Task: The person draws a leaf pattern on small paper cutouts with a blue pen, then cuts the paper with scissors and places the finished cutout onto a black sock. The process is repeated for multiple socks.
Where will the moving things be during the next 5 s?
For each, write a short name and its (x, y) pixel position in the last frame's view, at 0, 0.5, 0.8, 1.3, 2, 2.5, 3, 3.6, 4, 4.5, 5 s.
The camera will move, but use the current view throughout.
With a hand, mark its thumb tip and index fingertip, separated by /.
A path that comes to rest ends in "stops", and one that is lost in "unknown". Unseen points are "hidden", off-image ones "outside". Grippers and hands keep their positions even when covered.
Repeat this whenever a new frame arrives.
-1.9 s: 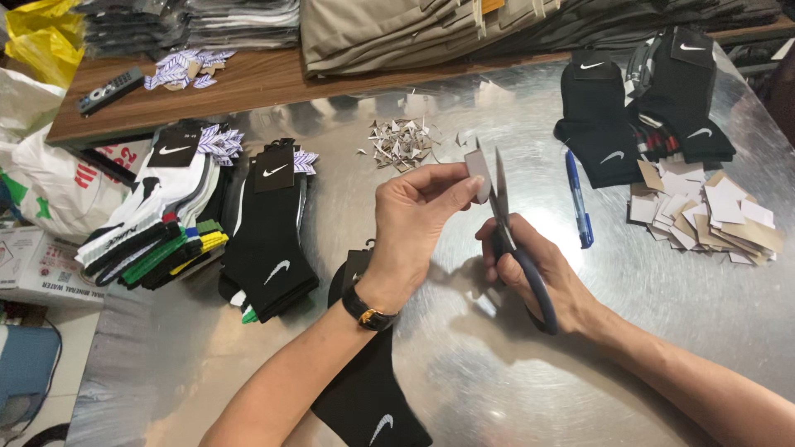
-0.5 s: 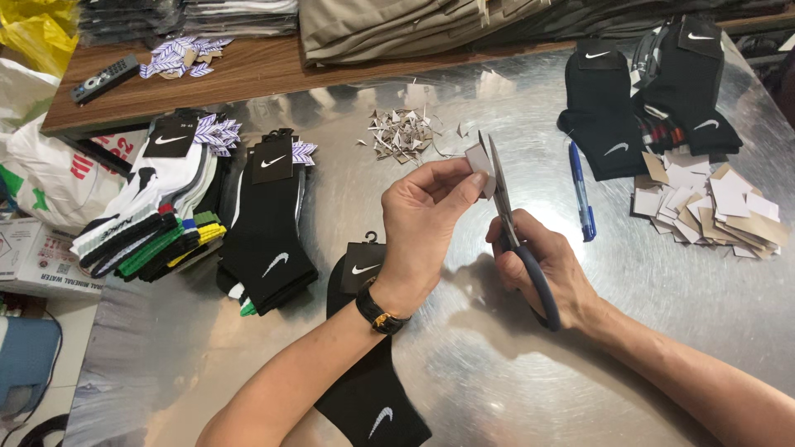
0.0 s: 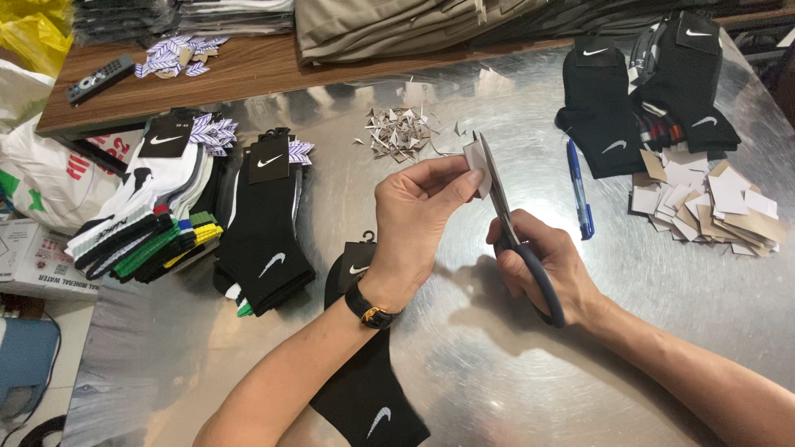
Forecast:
black-handled scissors: (508, 226) (510, 226) (534, 210) (564, 168) (507, 221) (505, 219) (506, 219) (515, 220) (520, 228) (567, 225) (707, 273)
white leaf-shaped paper cutout: (477, 165) (477, 167) (478, 167) (491, 199) (462, 169) (462, 171) (461, 172) (460, 176) (460, 180) (451, 175) (435, 262)
left hand: (473, 179)/(475, 167) (474, 181)/(475, 165) (469, 177)/(479, 164) (491, 211)/(492, 191) (465, 178)/(466, 176) (465, 180)/(466, 178) (463, 182)/(461, 186) (461, 185)/(461, 183) (466, 190)/(461, 190) (449, 187)/(451, 182) (445, 280)/(432, 273)
right hand: (497, 254)/(492, 249) (498, 252)/(496, 251) (550, 222)/(502, 215) (516, 204)/(529, 173) (508, 249)/(482, 231) (500, 247)/(487, 234) (506, 249)/(495, 243) (522, 253)/(510, 249) (523, 259)/(515, 255) (564, 267)/(561, 237) (717, 303)/(744, 256)

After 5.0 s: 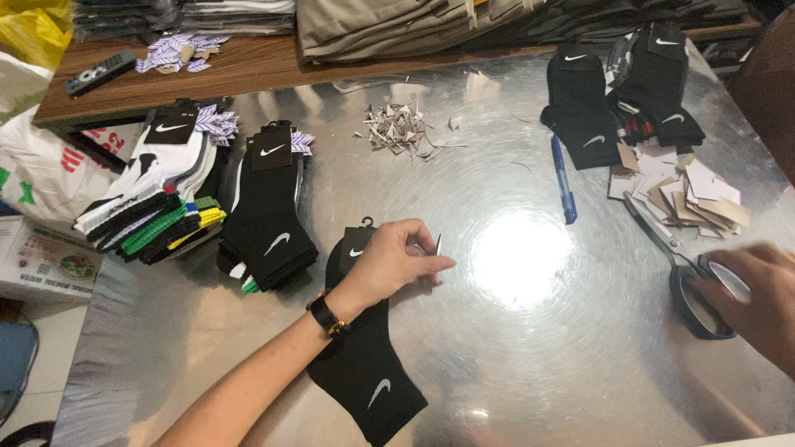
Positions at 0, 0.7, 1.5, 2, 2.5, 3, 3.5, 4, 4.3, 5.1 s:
white leaf-shaped paper cutout: (439, 246) (442, 247) (446, 244) (444, 249) (465, 261) (463, 263) (461, 265) (460, 267) (452, 278) (496, 229)
blue pen: (563, 180) (563, 180) (563, 180) (563, 180) (563, 180) (563, 180) (571, 171) (505, 197) (526, 220) (573, 220)
left hand: (449, 263)/(436, 256) (454, 266)/(454, 250) (457, 263)/(448, 258) (455, 259)/(447, 249) (464, 286)/(470, 285) (455, 288)/(460, 284) (451, 324)/(455, 297) (465, 319)/(466, 274) (481, 320)/(483, 270) (481, 318)/(491, 247)
right hand: (686, 286)/(708, 245) (419, 129)/(428, 127) (425, 158)/(420, 146) (445, 256)/(437, 231) (471, 240)/(455, 238) (436, 182)/(434, 184) (566, 203)/(578, 187) (550, 229)/(521, 216) (528, 231)/(536, 234) (536, 232)/(538, 232)

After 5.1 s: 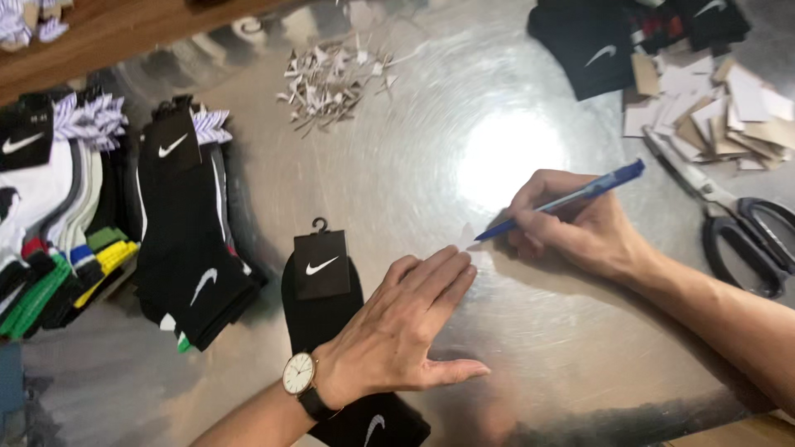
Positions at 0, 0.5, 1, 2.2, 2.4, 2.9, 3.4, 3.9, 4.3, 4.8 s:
white leaf-shaped paper cutout: (466, 243) (444, 251) (431, 253) (426, 252) (423, 252) (424, 251) (426, 251) (426, 249) stops
blue pen: (562, 201) (524, 221) (507, 225) (516, 208) (507, 205) (502, 206) (508, 210) (511, 212) (515, 216) (514, 222)
left hand: (484, 378)/(467, 269) (471, 374)/(451, 270) (462, 374)/(440, 275) (460, 372)/(436, 279) (457, 369)/(434, 278) (455, 361)/(435, 280) (457, 361)/(430, 277) (457, 358)/(431, 276) (457, 355)/(430, 272) (455, 352)/(431, 271)
right hand: (518, 229)/(519, 226) (471, 247)/(483, 233) (459, 252)/(469, 235) (463, 221)/(473, 214) (463, 227)/(473, 217) (456, 231)/(467, 221) (460, 234)/(475, 227) (461, 244)/(477, 233) (464, 252)/(480, 239) (465, 261)/(482, 247)

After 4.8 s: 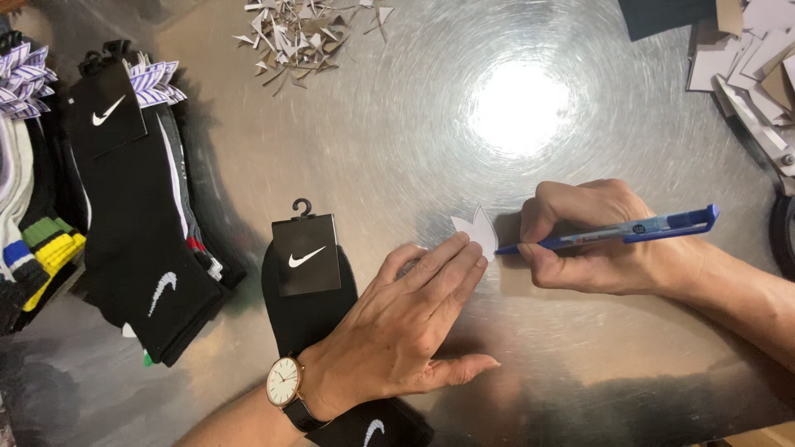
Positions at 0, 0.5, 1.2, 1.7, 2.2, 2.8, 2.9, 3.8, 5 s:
white leaf-shaped paper cutout: (477, 233) (476, 237) (475, 241) (474, 238) (484, 257) stops
blue pen: (607, 235) (607, 214) (589, 222) (600, 228) (603, 216) (595, 215) (594, 213) (592, 216) (585, 233)
left hand: (491, 372)/(475, 264) (491, 366)/(477, 265) (490, 363)/(466, 263) (492, 361)/(470, 261) (493, 368)/(477, 286) (491, 366)/(478, 285) (489, 367)/(477, 286) (492, 371)/(480, 281) (492, 374)/(484, 283)
right hand: (520, 261)/(546, 246) (525, 235)/(543, 223) (513, 242)/(528, 228) (521, 264)/(542, 254) (522, 245)/(540, 234) (516, 245)/(533, 232) (516, 243)/(536, 232) (516, 231)/(532, 218) (508, 255)/(524, 241)

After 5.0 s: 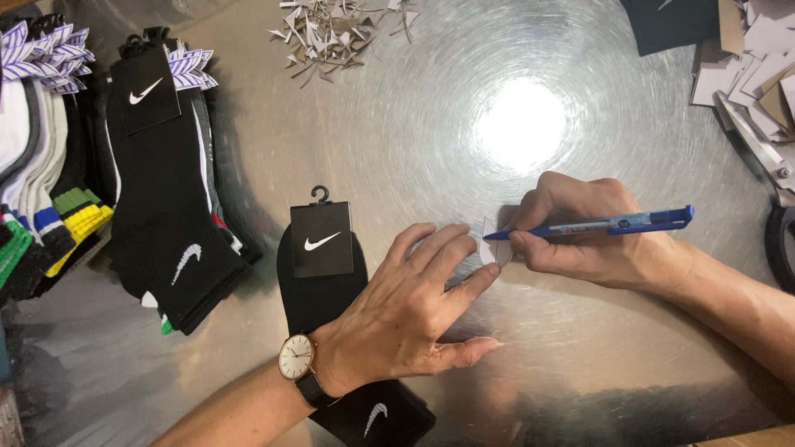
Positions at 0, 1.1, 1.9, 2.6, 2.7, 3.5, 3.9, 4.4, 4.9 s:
left hand: (497, 356)/(491, 273) (451, 336)/(481, 263) stops
right hand: (516, 246)/(531, 234) (517, 266)/(538, 254) (527, 256)/(544, 247) (521, 247)/(537, 236) (520, 241)/(538, 229) (524, 256)/(542, 244) (528, 254)/(545, 247) (522, 256)/(540, 246) (523, 239)/(541, 230)

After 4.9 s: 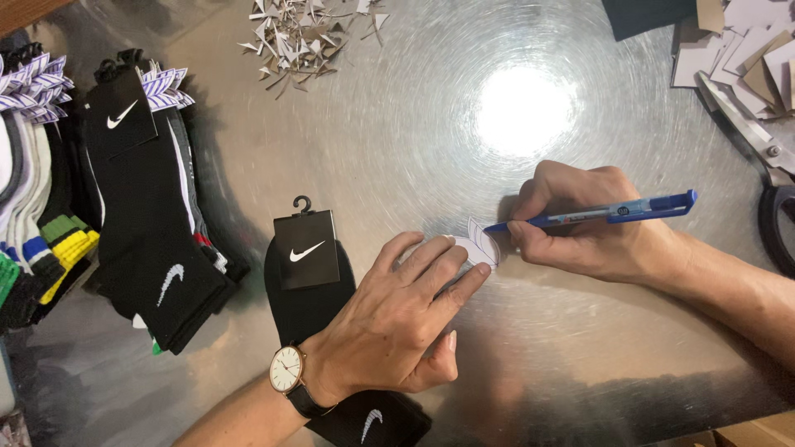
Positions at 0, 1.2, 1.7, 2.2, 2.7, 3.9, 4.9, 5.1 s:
white leaf-shaped paper cutout: (477, 246) (474, 243) (475, 243) (474, 245) (477, 243) (477, 243) (492, 255) (493, 255)
blue pen: (590, 215) (591, 223) (592, 218) (591, 219) (605, 205) (600, 215) stops
right hand: (514, 235)/(533, 224) (519, 252)/(537, 246) (517, 245)/(536, 234) (517, 246)/(533, 235) (536, 239)/(551, 237) (528, 250)/(543, 251) (530, 246)/(542, 240) (529, 245)/(540, 240)

